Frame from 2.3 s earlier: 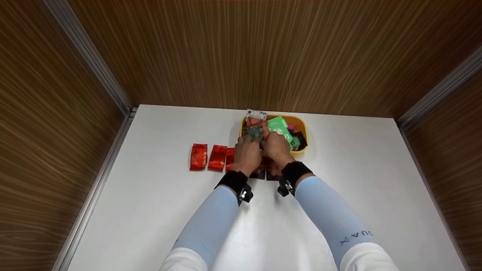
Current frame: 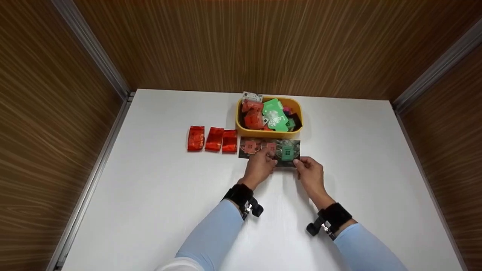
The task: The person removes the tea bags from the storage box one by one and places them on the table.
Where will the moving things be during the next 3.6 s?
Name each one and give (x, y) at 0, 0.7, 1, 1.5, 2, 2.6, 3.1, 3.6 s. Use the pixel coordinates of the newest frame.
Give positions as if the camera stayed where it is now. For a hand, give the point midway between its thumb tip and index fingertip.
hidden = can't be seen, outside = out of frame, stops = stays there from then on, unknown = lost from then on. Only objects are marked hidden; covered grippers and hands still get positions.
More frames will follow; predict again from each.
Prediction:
left hand: (279, 157) (278, 162) (277, 164) (277, 164) (277, 164) (277, 164) (277, 162) (269, 142)
right hand: (298, 159) (308, 155) (307, 156) (307, 157) (307, 157) (308, 158) (308, 156) (296, 146)

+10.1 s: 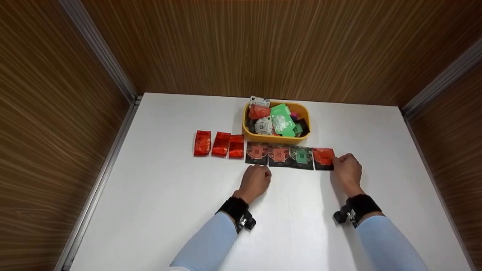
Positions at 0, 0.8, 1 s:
left hand: (273, 175) (269, 142) (269, 134)
right hand: (340, 159) (306, 126) (295, 127)

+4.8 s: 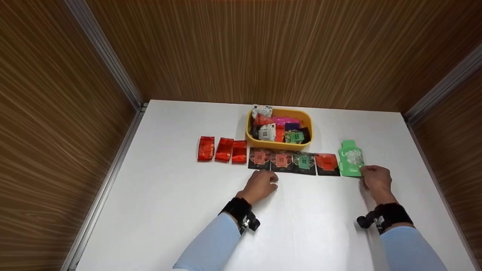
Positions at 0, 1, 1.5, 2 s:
left hand: (281, 182) (280, 182) (282, 180) (276, 150)
right hand: (366, 166) (368, 171) (362, 159) (314, 136)

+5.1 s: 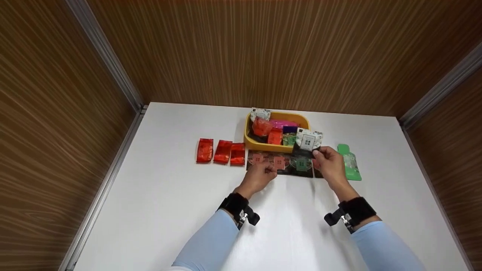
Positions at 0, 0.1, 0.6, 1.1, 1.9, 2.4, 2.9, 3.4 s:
white and black tea bag: (307, 142) (313, 140) (327, 139) (319, 144) (317, 145) (315, 145) hidden hidden
left hand: (280, 172) (281, 177) (279, 186) (279, 188) (279, 188) (279, 188) (280, 171) (275, 140)
right hand: (317, 150) (324, 147) (338, 143) (330, 146) (331, 149) (328, 143) (313, 132) (298, 136)

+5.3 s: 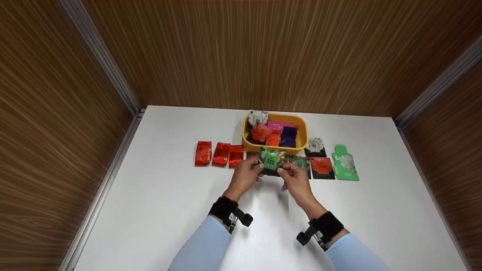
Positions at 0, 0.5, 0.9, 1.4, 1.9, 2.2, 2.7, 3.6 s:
light green and black tea bag: (271, 162) (264, 170) (227, 177) (191, 179) (174, 168) (181, 157) (184, 155) (183, 153)
left hand: (267, 165) (261, 169) (226, 173) (186, 177) (169, 168) (173, 156) (176, 151) (253, 139)
right hand: (282, 167) (274, 177) (272, 182) (278, 182) (281, 184) (282, 185) (282, 183) (282, 133)

